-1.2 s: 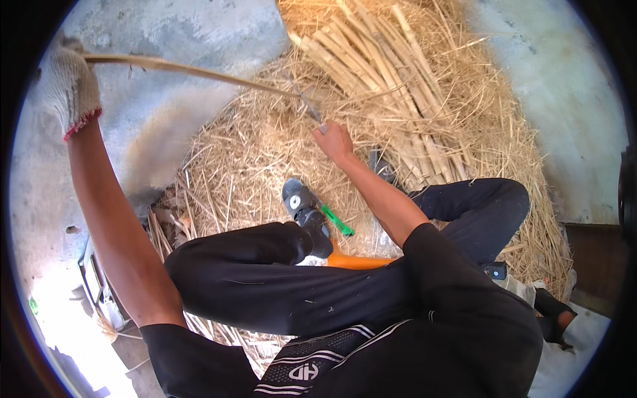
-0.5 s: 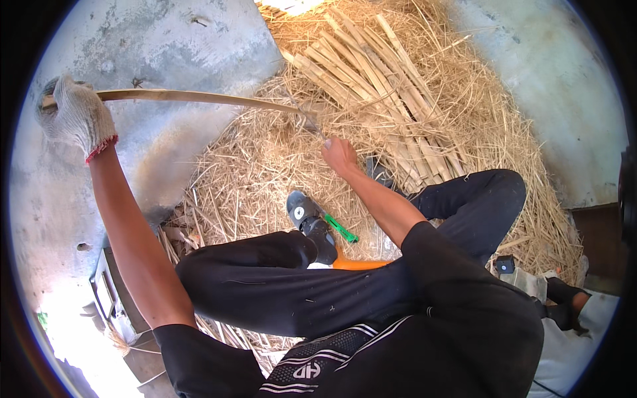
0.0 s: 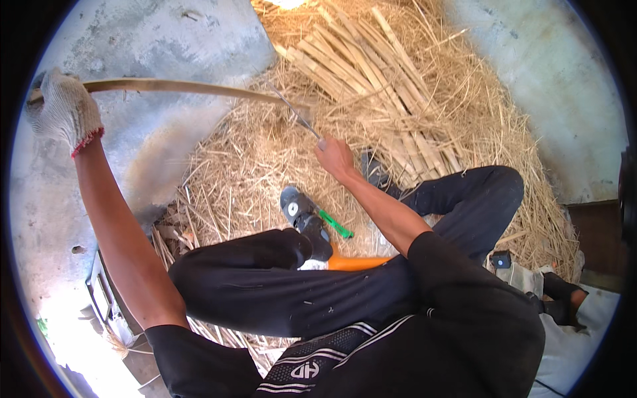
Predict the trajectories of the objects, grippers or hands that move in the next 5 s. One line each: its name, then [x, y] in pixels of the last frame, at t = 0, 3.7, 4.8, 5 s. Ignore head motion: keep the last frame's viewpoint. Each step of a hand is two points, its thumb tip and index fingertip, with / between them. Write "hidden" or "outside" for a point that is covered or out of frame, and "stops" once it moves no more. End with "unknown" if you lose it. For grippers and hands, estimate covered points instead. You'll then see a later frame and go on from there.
machete with a brown handle: [304, 122] [324, 130] [329, 129] [323, 131]
right hand: [322, 146]/[327, 146] [337, 147]/[339, 145] [336, 158]/[338, 154] [328, 154]/[332, 149]

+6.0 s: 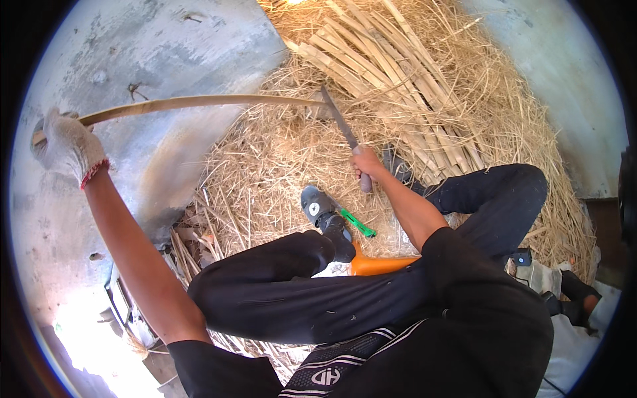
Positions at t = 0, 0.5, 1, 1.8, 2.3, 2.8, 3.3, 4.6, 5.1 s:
long bamboo strip: [189, 101] [165, 89] [141, 84] [158, 98] [236, 333] [243, 328] [205, 305] [262, 293] [257, 291]
machete with a brown handle: [348, 136] [345, 147] [359, 156] stops
green-handled knife: [352, 220] [352, 220] [349, 216] [438, 153] [433, 187] [416, 219] [379, 225] [276, 333] [274, 355]
right hand: [353, 158]/[356, 159] [363, 198]/[372, 199] [353, 225]/[360, 219] [435, 170]/[434, 174] [434, 201]/[422, 198] [418, 226]/[417, 242] [390, 247]/[376, 233] [291, 346]/[288, 320] [295, 363]/[292, 336]

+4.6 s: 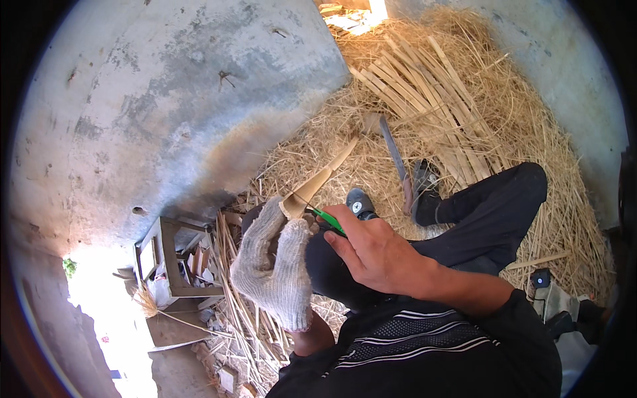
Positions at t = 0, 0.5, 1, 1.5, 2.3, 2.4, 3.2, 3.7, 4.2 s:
long bamboo strip: [324, 173] [321, 173] [325, 165] [326, 168] [324, 168] [326, 166] stops
green-handled knife: [322, 215] [318, 225] [322, 213] [310, 212] [317, 208] [318, 207] [316, 203] [334, 194] [319, 208]
left hand: [291, 221]/[276, 204] [288, 223]/[276, 209] [294, 217]/[286, 206] [290, 213]/[279, 207] [295, 215]/[281, 201] [297, 214]/[284, 200] [300, 210]/[287, 195] [292, 204]/[282, 194] [293, 211]/[278, 197]
right hand: [327, 241]/[330, 219] [328, 248]/[331, 228] [328, 238]/[334, 222] [337, 223]/[343, 214] [327, 231]/[337, 221] [328, 231]/[338, 221] [327, 230]/[334, 219] [339, 214]/[352, 208] [324, 228]/[334, 218]

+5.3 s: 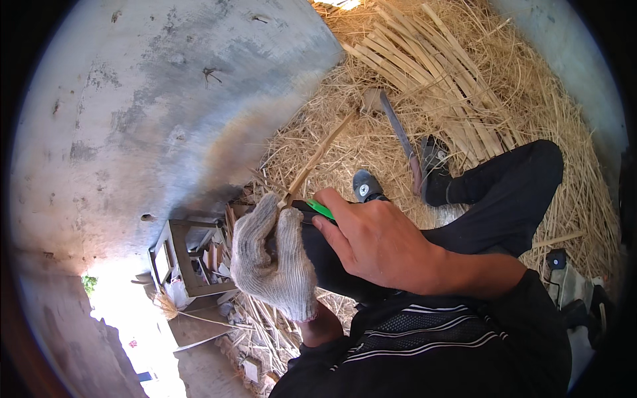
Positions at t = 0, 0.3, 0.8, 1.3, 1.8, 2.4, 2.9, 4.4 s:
long bamboo strip: [317, 155] [311, 146] [318, 141] [312, 140] [299, 150] [304, 148] [309, 149] [301, 146]
green-handled knife: [313, 204] [318, 177] [345, 157] [305, 191] [314, 176] [308, 188] [303, 200] [297, 195]
left hand: [286, 210]/[270, 202] [274, 206]/[261, 199] [279, 193]/[272, 193] [274, 192]/[260, 202] [267, 200]/[251, 202] [264, 194]/[256, 200] [276, 206]/[258, 195] [268, 197]/[252, 190]
right hand: [320, 226]/[329, 209] [326, 198]/[332, 185] [369, 168]/[372, 160] [318, 200]/[320, 182] [324, 190]/[331, 179] [375, 172]/[377, 162] [317, 213]/[328, 203] [314, 211]/[317, 198]

